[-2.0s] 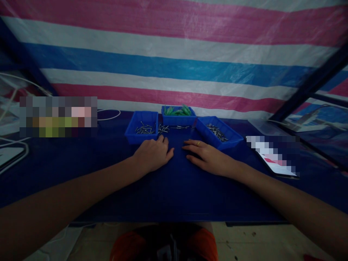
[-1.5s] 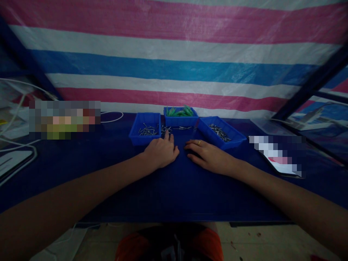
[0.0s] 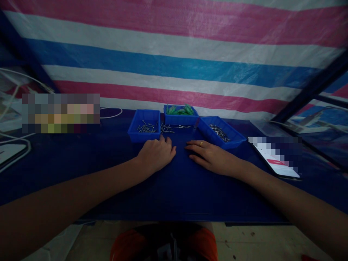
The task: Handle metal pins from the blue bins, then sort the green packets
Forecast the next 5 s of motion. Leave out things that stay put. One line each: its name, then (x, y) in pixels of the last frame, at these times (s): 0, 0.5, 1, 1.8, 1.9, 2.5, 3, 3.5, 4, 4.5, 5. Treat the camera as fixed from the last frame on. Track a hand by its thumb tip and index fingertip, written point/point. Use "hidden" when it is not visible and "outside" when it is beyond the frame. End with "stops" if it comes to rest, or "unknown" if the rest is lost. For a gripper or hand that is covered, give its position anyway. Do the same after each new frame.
thin silver metal pin: (170, 132) (170, 132) (170, 132) (171, 133) (172, 133) (183, 144) (185, 148) (184, 147) (184, 146) (186, 148) (187, 150)
thin silver metal pin: hidden hidden hidden hidden hidden (184, 141) (187, 145) (185, 146) (186, 146) (188, 146) (190, 146)
left hand: (176, 147)/(167, 143) (176, 146)/(167, 141) (175, 147)/(167, 140) (176, 147)/(169, 141) (175, 147)/(170, 141) (180, 154)/(180, 150) (181, 156)/(184, 153) (181, 156)/(183, 153) (181, 156)/(183, 153) stops
right hand: (191, 157)/(184, 149) (191, 157)/(184, 149) (191, 157)/(184, 149) (191, 157)/(184, 149) (191, 157)/(184, 149) (192, 156)/(185, 147) (193, 155)/(188, 151) (192, 157)/(185, 149) (193, 154)/(185, 148) (194, 152)/(189, 150) (196, 149)/(191, 147)

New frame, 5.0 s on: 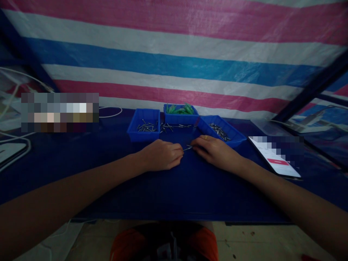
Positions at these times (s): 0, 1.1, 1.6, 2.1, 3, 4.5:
thin silver metal pin: (190, 146) (190, 144) (182, 143) (187, 140) (196, 136) (196, 136)
right hand: (196, 149)/(191, 147) (192, 156)/(191, 155) (190, 155)/(188, 154) (192, 157)/(189, 156) stops

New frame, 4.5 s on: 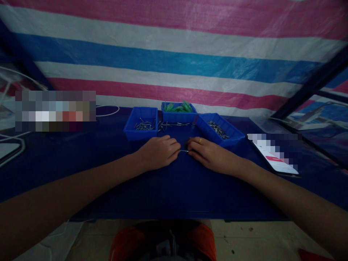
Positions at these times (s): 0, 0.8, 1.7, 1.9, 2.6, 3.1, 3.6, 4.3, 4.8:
right hand: (190, 153)/(188, 155) (190, 153)/(186, 152) (190, 153)/(187, 152) (191, 153)/(187, 153) (191, 153)/(189, 152) (190, 153)/(189, 145) (189, 151)/(190, 142) (189, 153)/(197, 149) (209, 175)/(232, 181)

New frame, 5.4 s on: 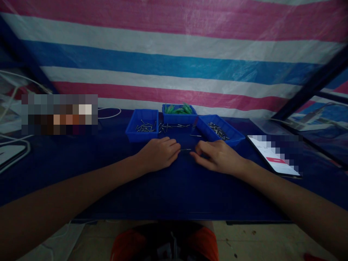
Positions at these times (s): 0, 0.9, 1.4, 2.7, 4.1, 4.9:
right hand: (193, 155)/(197, 156) (191, 153)/(190, 153) (191, 154)/(193, 156) (192, 154)/(188, 153) (192, 157)/(194, 156) (215, 120)/(215, 107)

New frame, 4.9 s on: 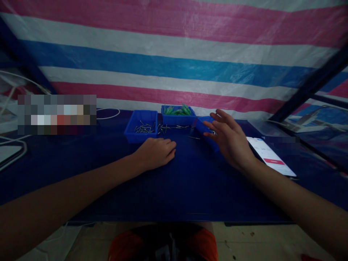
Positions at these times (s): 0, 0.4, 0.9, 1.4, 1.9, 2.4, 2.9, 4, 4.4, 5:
thin silver metal pin: (195, 138) hidden hidden hidden (184, 149) (183, 149) (183, 151) (186, 151) (185, 152) (183, 148)
left hand: (173, 150)/(170, 151) (174, 150)/(170, 151) (174, 150)/(170, 151) (178, 156)/(174, 155) (177, 149)/(174, 150) (177, 150)/(174, 151) (177, 154)/(174, 153) (180, 155)/(180, 153) (180, 154)/(179, 154) (177, 152)/(173, 152)
right hand: (213, 121)/(213, 108) (187, 155)/(183, 142) (194, 148)/(185, 147) (192, 156)/(181, 158) (190, 152)/(191, 155) (189, 153)/(189, 153) (189, 154)/(188, 155) (190, 154)/(188, 155) (189, 155)/(187, 156) (191, 151)/(187, 151)

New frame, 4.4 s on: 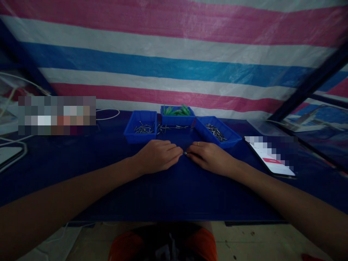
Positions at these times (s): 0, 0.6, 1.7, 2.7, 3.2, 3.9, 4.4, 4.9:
left hand: (180, 154)/(178, 154) (176, 152)/(173, 152) (179, 153)/(177, 153) (178, 150)/(172, 151) (177, 150)/(173, 151) (178, 150)/(175, 150) (177, 149)/(173, 150) (177, 150)/(172, 151)

